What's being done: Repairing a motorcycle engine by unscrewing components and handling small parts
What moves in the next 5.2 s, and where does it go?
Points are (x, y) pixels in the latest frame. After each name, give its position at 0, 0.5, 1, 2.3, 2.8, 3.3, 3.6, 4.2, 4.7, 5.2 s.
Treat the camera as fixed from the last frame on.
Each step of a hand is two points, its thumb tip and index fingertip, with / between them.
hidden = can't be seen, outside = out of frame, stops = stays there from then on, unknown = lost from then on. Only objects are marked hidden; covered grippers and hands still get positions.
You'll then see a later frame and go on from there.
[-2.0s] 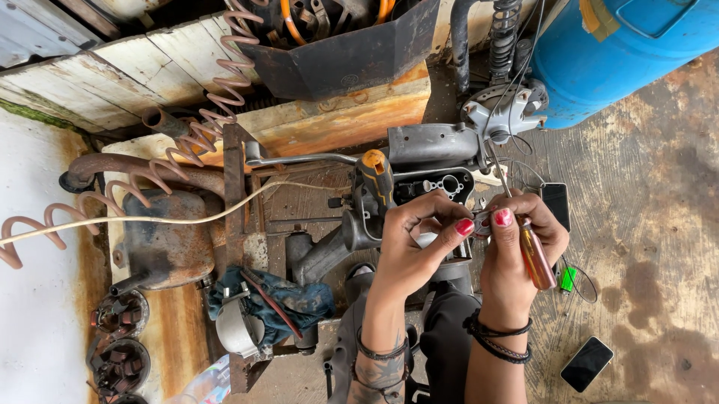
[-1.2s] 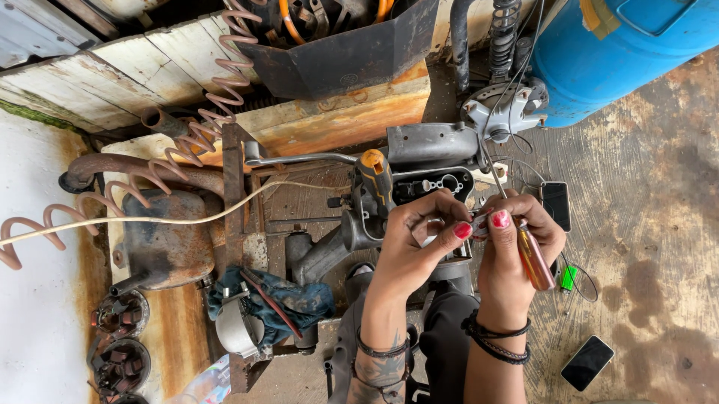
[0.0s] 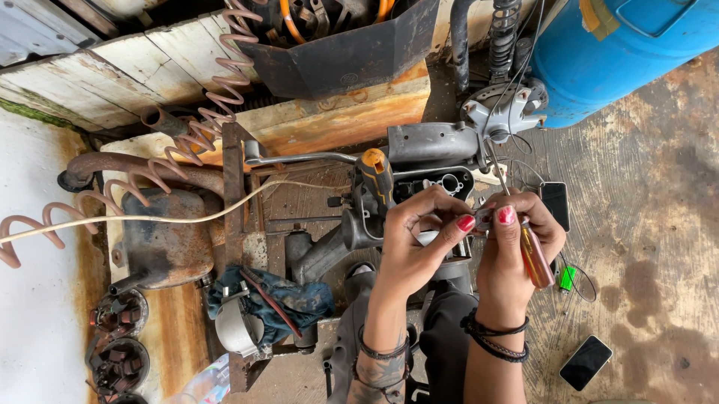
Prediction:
screwdriver with amber-red handle: (528, 236) (526, 235) (519, 236) (520, 238) (524, 237) (520, 239) (520, 239) (518, 238) (517, 238) (514, 233)
small metal lever part with ring hole: (483, 219) (479, 213) (472, 217) (474, 223) (477, 220) (473, 221) (472, 221) (470, 221) (470, 223) (463, 210)
left hand: (476, 219)/(476, 214) (472, 213)/(471, 204) (464, 211)/(466, 209) (469, 223)/(470, 221) (471, 217)/(472, 217) (466, 216)/(466, 216) (468, 216)/(468, 215) (466, 218)/(465, 214) (464, 218)/(469, 216) (454, 200)/(456, 193)
right hand: (508, 205)/(497, 221) (503, 203)/(495, 212) (488, 200)/(484, 209) (489, 204)/(484, 217) (491, 202)/(486, 217) (490, 204)/(485, 217) (490, 203)/(485, 217) (488, 205)/(483, 217) (485, 206)/(480, 219) (481, 200)/(478, 211)

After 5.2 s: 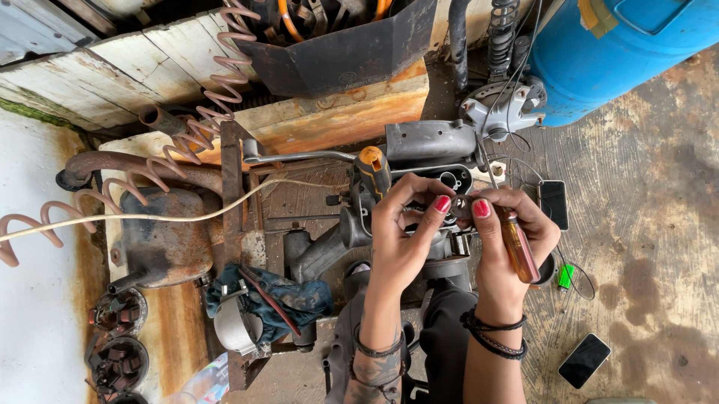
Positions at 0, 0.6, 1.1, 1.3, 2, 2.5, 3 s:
right hand: (479, 198)/(475, 209) (462, 207)/(460, 203) (469, 201)/(473, 197) (465, 202)/(469, 198) (457, 201)/(462, 198) (461, 195)/(461, 193) (463, 193)/(463, 191)

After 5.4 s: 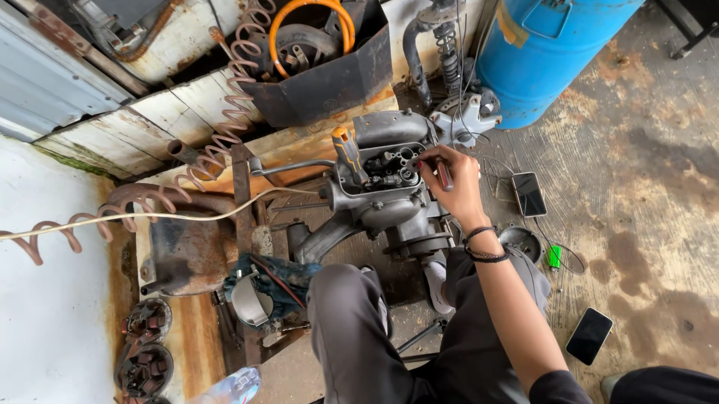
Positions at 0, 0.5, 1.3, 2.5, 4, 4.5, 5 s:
screwdriver with amber-red handle: (442, 169) (459, 171) (456, 175) (452, 180) (454, 175) stops
small metal lever part with ring hole: hidden (432, 160) (423, 166) (417, 170) (419, 169) stops
right hand: (423, 167)/(419, 160) (435, 160)/(434, 152) (429, 165)/(431, 161) (423, 171)/(426, 174) (424, 173)/(425, 173) (422, 173)/(425, 161) (424, 170)/(428, 160)

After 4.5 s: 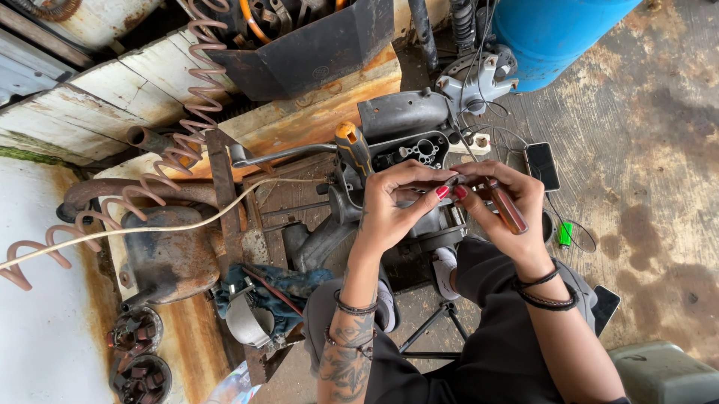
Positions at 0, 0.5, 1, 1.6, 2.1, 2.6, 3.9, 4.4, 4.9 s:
right hand: (454, 189)/(458, 173) (458, 185)/(462, 170) (459, 182)/(462, 174) (465, 185)/(466, 187) (465, 190)/(467, 196) (460, 190)/(465, 194) (458, 192)/(462, 197) stops

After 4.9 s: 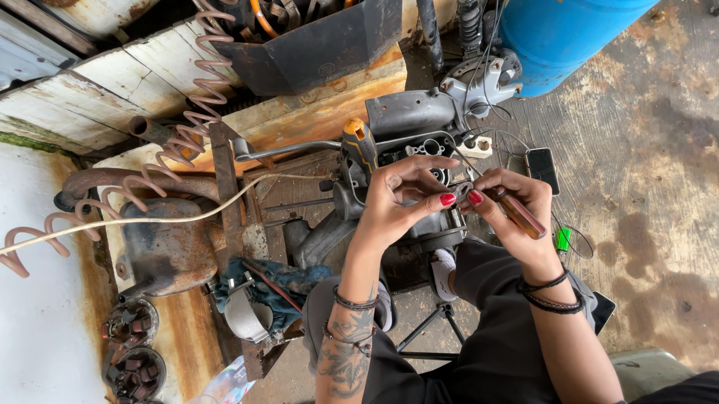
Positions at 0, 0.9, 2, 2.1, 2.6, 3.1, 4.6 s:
left hand: (456, 199)/(453, 165) (452, 195)/(445, 144) (452, 197)/(436, 131) (453, 197)/(436, 132) (456, 190)/(458, 161) (450, 188)/(455, 166) (457, 207)/(457, 177)

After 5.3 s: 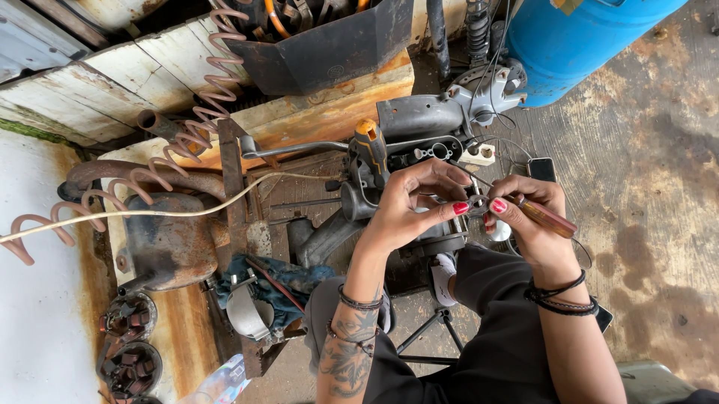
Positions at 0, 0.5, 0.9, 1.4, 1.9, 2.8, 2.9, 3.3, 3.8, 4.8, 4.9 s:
screwdriver with amber-red handle: (527, 206) (529, 202) (521, 203) (518, 203) (516, 204) (514, 200) (513, 200) (517, 197) (532, 193) stops
small metal lever part with ring hole: (477, 204) (479, 204) (474, 197) (477, 199) (472, 193) (471, 188) (470, 188) (472, 187) (482, 192) stops
left hand: (469, 207)/(468, 179) (470, 210)/(470, 190) (468, 205)/(470, 185) (468, 207)/(470, 188) (465, 195)/(465, 180) (462, 194)/(465, 178) (462, 194)/(466, 178) (464, 192)/(468, 177) (475, 200)/(474, 179) (474, 205)/(471, 160) (475, 206)/(470, 156)
right hand: (491, 202)/(492, 211) (493, 198)/(494, 200) (487, 191)/(486, 204) (489, 193)/(485, 205) (482, 202)/(481, 203) (474, 194)/(476, 182) (472, 193)/(475, 181) (476, 189)/(482, 176) (493, 193)/(497, 178) stops

